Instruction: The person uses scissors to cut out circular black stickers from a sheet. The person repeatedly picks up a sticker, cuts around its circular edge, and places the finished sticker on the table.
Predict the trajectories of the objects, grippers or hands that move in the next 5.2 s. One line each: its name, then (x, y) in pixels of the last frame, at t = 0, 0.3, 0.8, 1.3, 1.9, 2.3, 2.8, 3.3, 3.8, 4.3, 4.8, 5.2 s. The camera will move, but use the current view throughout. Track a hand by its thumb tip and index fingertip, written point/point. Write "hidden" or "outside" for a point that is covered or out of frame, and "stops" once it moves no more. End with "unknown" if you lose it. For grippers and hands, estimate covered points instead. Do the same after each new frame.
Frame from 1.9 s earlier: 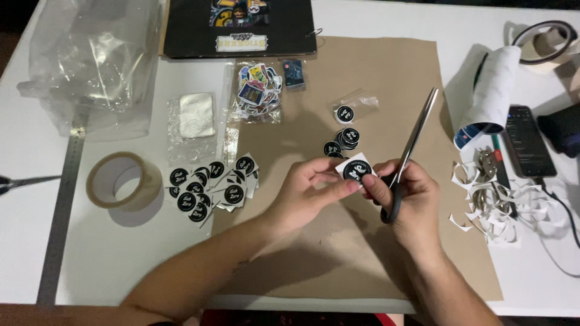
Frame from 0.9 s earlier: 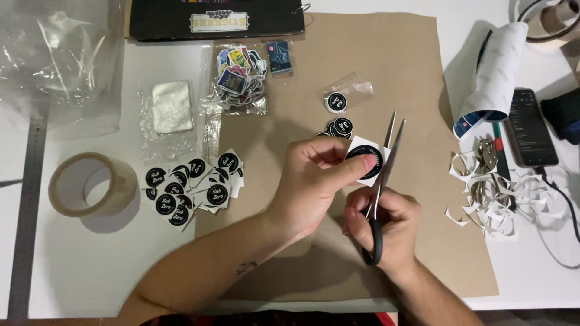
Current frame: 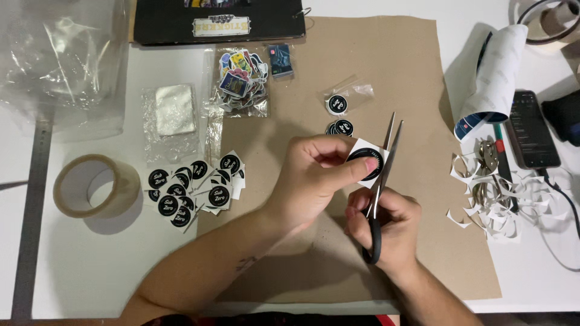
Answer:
left hand: (374, 162)/(356, 176) (372, 162)/(339, 174) (380, 167)/(360, 177) (372, 162)/(371, 169) (379, 169)/(379, 168) (378, 170)/(382, 163) (375, 171)/(371, 172) (367, 174)/(367, 167) (379, 166)/(349, 179) (375, 166)/(372, 172) (371, 167)/(369, 167) (369, 169)/(372, 163)

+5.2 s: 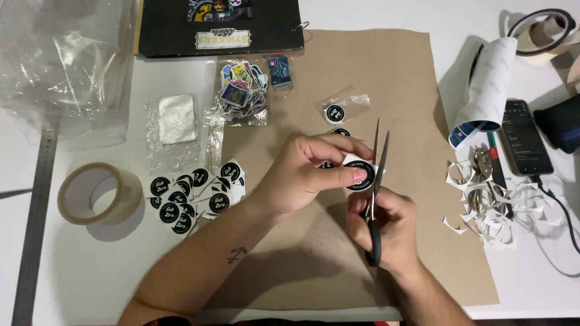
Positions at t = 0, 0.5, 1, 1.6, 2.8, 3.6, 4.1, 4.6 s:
black-handled scissors: (373, 197) (372, 198) (370, 200) (373, 197) (379, 197) (376, 195) (390, 189) (417, 179)
left hand: (365, 177)/(368, 171) (360, 178)/(350, 184) (359, 182)/(351, 185) (359, 179)/(354, 175) (372, 176)/(371, 174) (366, 171)/(365, 168) (367, 171)/(354, 176) (376, 178)/(368, 174)
right hand: (349, 212)/(356, 217) (349, 216)/(359, 219) (348, 218)/(357, 223) (351, 216)/(361, 220) (354, 210)/(362, 215) (352, 211)/(361, 217) (357, 201)/(364, 205) (384, 179)/(393, 185)

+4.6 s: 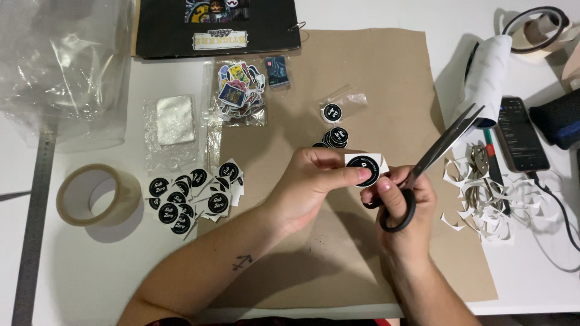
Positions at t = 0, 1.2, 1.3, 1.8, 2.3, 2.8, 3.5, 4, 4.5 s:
black-handled scissors: (413, 177) (382, 207) (394, 206) (428, 225) (373, 229) (377, 224) (380, 225) (380, 225) (380, 232)
round black sticker: (363, 170) (358, 163) (352, 161) (365, 177) (359, 181) (365, 189) (367, 193) (368, 194) (367, 199)
left hand: (373, 175)/(365, 171) (361, 166)/(354, 169) (356, 163)/(355, 162) (368, 181)/(368, 178) (362, 181)/(356, 188) (369, 191)/(365, 189) (371, 194)/(365, 198) (370, 194)/(369, 194) (373, 201)/(343, 209)
right hand: (381, 177)/(390, 183) (347, 227)/(358, 217) (370, 222)/(369, 218) (383, 246)/(392, 228) (335, 245)/(345, 246) (341, 237)/(348, 241) (345, 234)/(350, 241) (346, 235)/(351, 241) (351, 245)/(356, 250)

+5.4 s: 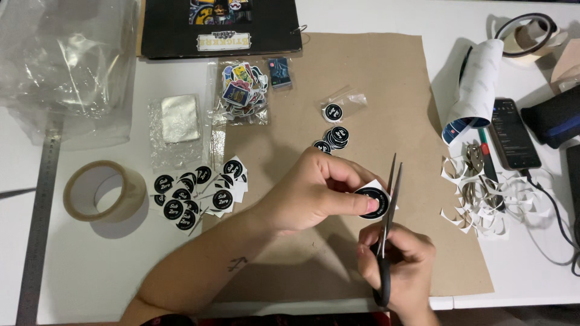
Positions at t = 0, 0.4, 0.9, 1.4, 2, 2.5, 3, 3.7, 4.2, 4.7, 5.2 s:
black-handled scissors: (385, 234) (386, 222) (391, 225) (392, 229) (394, 238) (394, 247) (395, 235) (395, 236) (398, 243) (397, 247) (394, 241)
round black sticker: (372, 203) (380, 192) (383, 201) (382, 202) (381, 211) (378, 218) (388, 206) (384, 211) (383, 215) (379, 213) (377, 214)
left hand: (377, 206)/(366, 208) (383, 193)/(388, 184) (387, 201)/(393, 195) (386, 202)/(388, 194) (386, 213)/(388, 209) (384, 223)/(381, 218) (396, 211)/(400, 199) (393, 214)/(395, 206) (392, 220)/(395, 208) (390, 219)/(392, 211) (389, 219)/(390, 219)
right hand: (359, 246)/(365, 250) (355, 233)/(361, 235) (361, 233)/(366, 237) (364, 239)/(368, 243) (366, 248)/(373, 250) (369, 260)/(379, 264) (364, 245)/(371, 250) (367, 244)/(373, 249) (371, 255)/(381, 260) (373, 259)/(383, 259) (369, 254)/(379, 254)

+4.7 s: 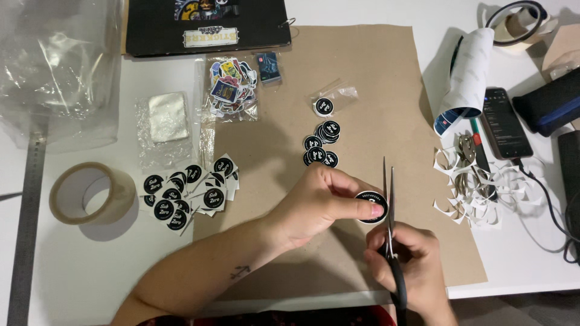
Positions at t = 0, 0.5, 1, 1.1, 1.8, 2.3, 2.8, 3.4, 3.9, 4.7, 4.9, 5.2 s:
black-handled scissors: (390, 240) (386, 234) (384, 228) (386, 227) (398, 209) (470, 213) (529, 206) (446, 207) (401, 195) (406, 203) (378, 211) (353, 211)
round black sticker: (370, 206) (368, 207) (367, 205) (370, 207) (374, 204) (322, 156) (316, 153) stops
round black sticker: (223, 166) (223, 166) (223, 166) (223, 166) (223, 166) (223, 166) (221, 169) (234, 147) (353, 198) (358, 184) (337, 178) (329, 176)
left hand: (381, 212)/(383, 204) (379, 212)/(381, 212) (375, 206)/(378, 203) (378, 210)/(381, 206) (378, 204)/(375, 205) (330, 161)/(328, 149) (228, 160)/(215, 151) (237, 146)/(233, 139) (352, 195)/(346, 186) (360, 192)/(358, 202) (350, 182)/(340, 193) (347, 179)/(335, 190)
right hand: (366, 252)/(376, 252) (362, 248)/(372, 247) (363, 244)/(371, 247) (365, 244)/(371, 245) (377, 218)/(376, 211) (470, 208)/(467, 219) (512, 197)/(524, 194) (421, 202)/(438, 191) (360, 203)/(380, 205) (368, 200)/(381, 203) (341, 229)/(347, 220) (320, 224)/(332, 229)

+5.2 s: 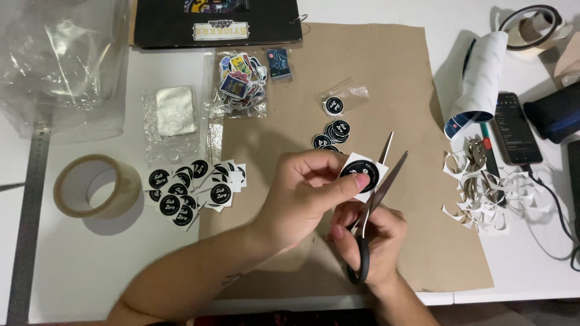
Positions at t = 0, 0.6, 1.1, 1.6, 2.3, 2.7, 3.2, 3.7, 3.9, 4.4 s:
round black sticker: (360, 177) (364, 181) (364, 182) (363, 184) (366, 182) (364, 189) (365, 190) (362, 195) (362, 195) (355, 196)
left hand: (365, 180)/(352, 191) (368, 184)/(353, 200) (370, 187)/(349, 199) (366, 187)/(333, 200) (373, 191)/(376, 181) (368, 189)/(370, 188) (367, 191)/(366, 194) (366, 197)/(353, 203) (365, 197)/(351, 206) (361, 200)/(354, 201)
right hand: (332, 225)/(343, 230) (338, 220)/(345, 231) (342, 221)/(348, 228) (343, 219)/(350, 228) (345, 220)/(349, 228) (343, 221)/(347, 226) (346, 224)/(350, 231) (345, 224)/(349, 229) (346, 225)/(351, 231) (345, 232)/(352, 238)

